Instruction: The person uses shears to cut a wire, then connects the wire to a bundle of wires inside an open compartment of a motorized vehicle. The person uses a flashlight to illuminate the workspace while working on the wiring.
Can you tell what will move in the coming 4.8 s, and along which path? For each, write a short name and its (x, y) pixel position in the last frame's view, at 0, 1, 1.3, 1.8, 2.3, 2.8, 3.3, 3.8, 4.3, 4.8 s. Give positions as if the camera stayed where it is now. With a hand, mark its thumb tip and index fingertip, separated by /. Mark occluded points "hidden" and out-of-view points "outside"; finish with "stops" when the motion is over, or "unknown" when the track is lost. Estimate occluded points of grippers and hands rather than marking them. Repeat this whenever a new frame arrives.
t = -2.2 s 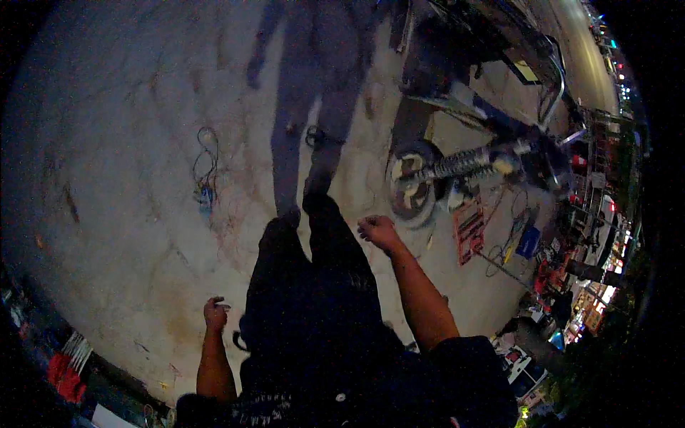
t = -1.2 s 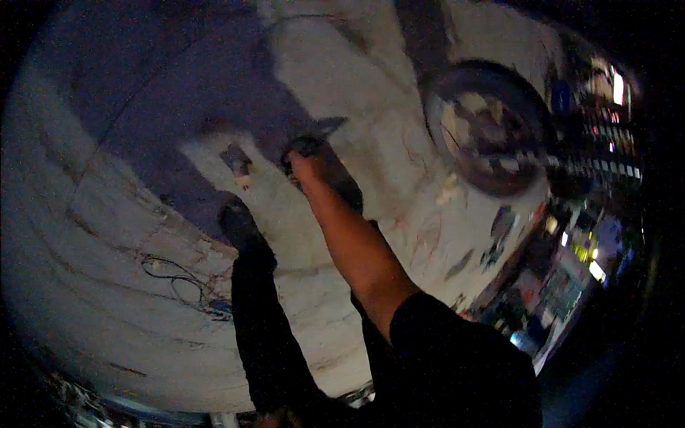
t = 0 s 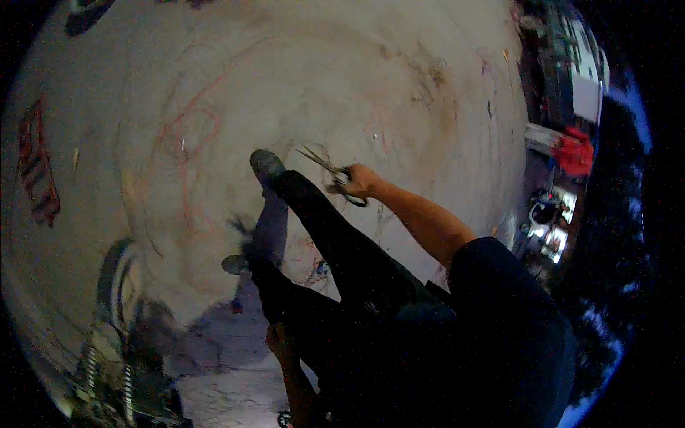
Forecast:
large black-handled shears: (338, 174) (329, 273) (338, 253) (359, 212) (408, 83) (371, 87) outside outside (434, 7) (499, 145)
short red wire: hidden hidden hidden hidden hidden outside outside outside (503, 10) (555, 165)
left hand: (282, 326)/(282, 331) (195, 279)/(192, 287) (197, 271)/(198, 274) (198, 265)/(199, 267) (210, 82)/(207, 85) outside outside outside (474, 2)/(468, 3) (530, 147)/(526, 143)
right hand: (329, 193)/(346, 183) (326, 279)/(330, 284) (335, 262)/(341, 263) (361, 213)/(368, 217) (409, 83)/(408, 99) (377, 60)/(384, 70) outside outside outside/(438, 10) (506, 130)/(485, 158)

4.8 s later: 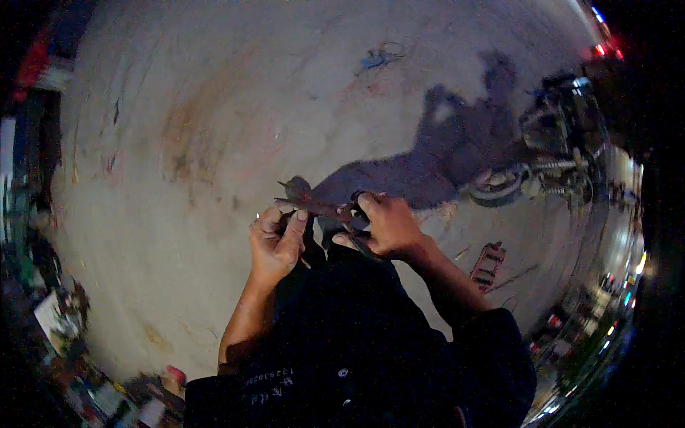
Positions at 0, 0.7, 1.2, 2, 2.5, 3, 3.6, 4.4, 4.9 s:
large black-handled shears: (334, 212) (415, 145) (490, 158) (526, 84) (518, 39) (523, 15) (539, 2) (562, 21) (569, 31)
short red wire: (303, 208) hidden hidden hidden hidden hidden hidden (573, 16) (579, 29)
left hand: (303, 212)/(304, 215) (423, 105)/(421, 108) (508, 134)/(511, 134) (535, 65)/(536, 65) (523, 25)/(522, 26) (533, 1)/(532, 2) outside (568, 14)/(569, 16) (574, 27)/(574, 28)
right hand: (341, 238)/(365, 211) (414, 168)/(430, 162) (484, 173)/(494, 178) (523, 82)/(529, 98) (517, 40)/(524, 49) (524, 20)/(530, 24) (537, 1)/(544, 9) (558, 18)/(565, 26) (566, 25)/(569, 34)

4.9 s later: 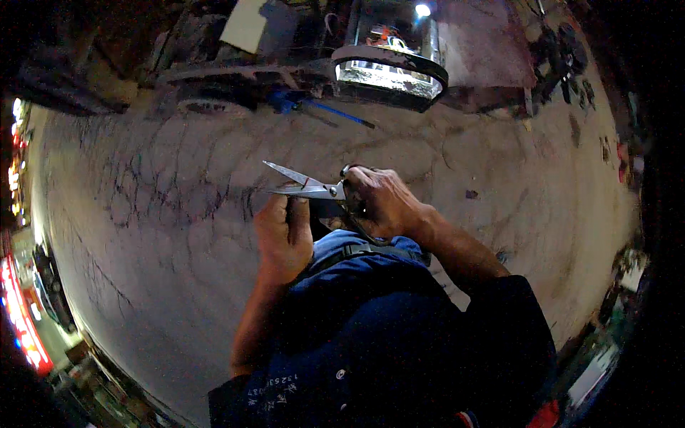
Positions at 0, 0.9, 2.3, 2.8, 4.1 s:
large black-handled shears: (335, 193) (282, 209) (316, 210) (320, 209) (330, 239)
short red wire: (304, 187) (259, 185) (308, 190) (311, 191) (318, 210)
left hand: (302, 199)/(300, 194) (251, 187)/(254, 192) (295, 198)/(296, 192) (301, 198)/(302, 193) (312, 214)/(309, 226)
right hand: (343, 218)/(351, 184) (268, 240)/(300, 216) (303, 240)/(337, 214) (311, 237)/(342, 209) (326, 269)/(331, 256)

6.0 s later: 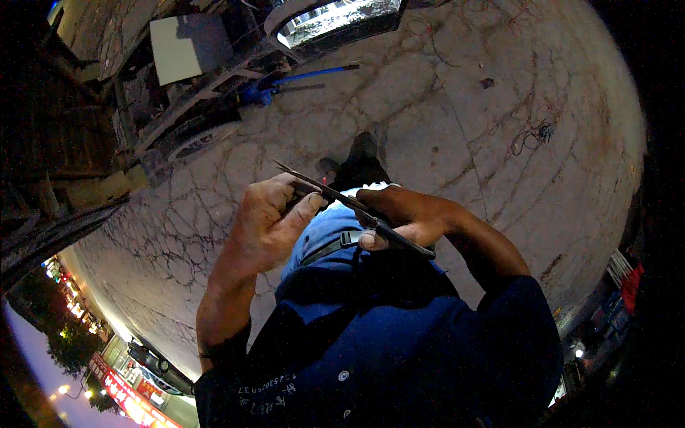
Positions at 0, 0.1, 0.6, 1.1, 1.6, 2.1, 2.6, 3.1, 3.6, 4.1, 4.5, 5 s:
large black-handled shears: (354, 209) (359, 211) (360, 209) (362, 217) (360, 212) (353, 204) (345, 212) (341, 207) (354, 198) (366, 210) (365, 219) (361, 211)
short red wire: (320, 194) (324, 203) (336, 200) (340, 203) (330, 202) (321, 194) (310, 195) (309, 190) (317, 189) (337, 198) (346, 195) (338, 198)
left hand: (318, 197)/(314, 199) (322, 207)/(320, 214) (326, 206)/(336, 207) (324, 215)/(333, 227) (322, 208)/(333, 218) (309, 208)/(318, 207) (300, 200)/(306, 211) (299, 188)/(303, 208) (305, 192)/(310, 212) (327, 215)/(322, 208) (339, 209)/(328, 220) (333, 203)/(327, 207)
right hand: (368, 245)/(362, 217) (373, 245)/(367, 218) (370, 251)/(376, 196) (363, 260)/(373, 216) (369, 247)/(360, 233) (362, 249)/(365, 185) (351, 253)/(357, 217) (352, 248)/(354, 235) (374, 238)/(363, 234) (368, 251)/(385, 205) (370, 263)/(373, 225) (385, 250)/(366, 249)

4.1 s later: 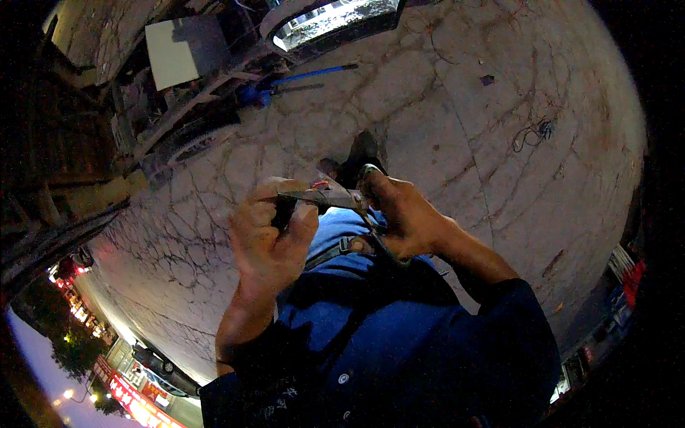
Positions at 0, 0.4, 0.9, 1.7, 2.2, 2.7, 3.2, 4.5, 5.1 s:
large black-handled shears: (351, 200) (349, 208) (344, 200) (393, 125) (373, 126) (348, 99) (444, 143) (360, 25) (354, 18)
short red wire: (318, 186) (326, 183) (317, 185) (314, 174) (295, 178) (258, 144) hidden outside outside
left hand: (307, 202)/(304, 197) (318, 197)/(308, 208) (312, 191)/(307, 195) (307, 178)/(298, 178) (291, 188)/(285, 187) (253, 150)/(253, 145) (120, 114)/(119, 112) outside outside
right hand: (354, 241)/(371, 195) (354, 252)/(358, 215) (367, 238)/(352, 239) (385, 171)/(363, 169) (309, 179)/(316, 147) (304, 134)/(311, 120) (440, 143)/(451, 145) (340, 32)/(356, 33) (338, 23)/(356, 23)

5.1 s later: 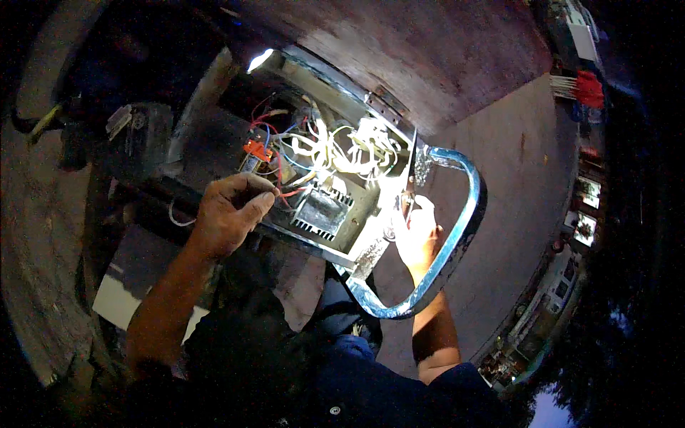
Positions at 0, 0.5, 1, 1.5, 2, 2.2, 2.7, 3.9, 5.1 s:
large black-handled shears: (408, 195) (410, 198) (448, 254) (497, 193) (444, 166) (434, 164) (459, 168) (450, 168) (449, 179)
short red wire: (275, 194) (268, 163) (211, 215) hidden hidden hidden hidden (333, 211) (314, 207)
left hand: (268, 196)/(273, 194) (284, 111)/(287, 114) (207, 166)/(218, 167) (275, 104)/(264, 108) (230, 168)/(236, 156) (102, 197)/(99, 176) (137, 253)/(140, 251) (314, 215)/(319, 206) (279, 115)/(277, 112)
right hand: (398, 213)/(414, 201) (400, 222)/(412, 206) (445, 254)/(448, 252) (478, 208)/(504, 196) (432, 197)/(463, 184) (429, 197)/(453, 186) (450, 184)/(464, 176) (430, 195)/(457, 173) (429, 203)/(457, 180)

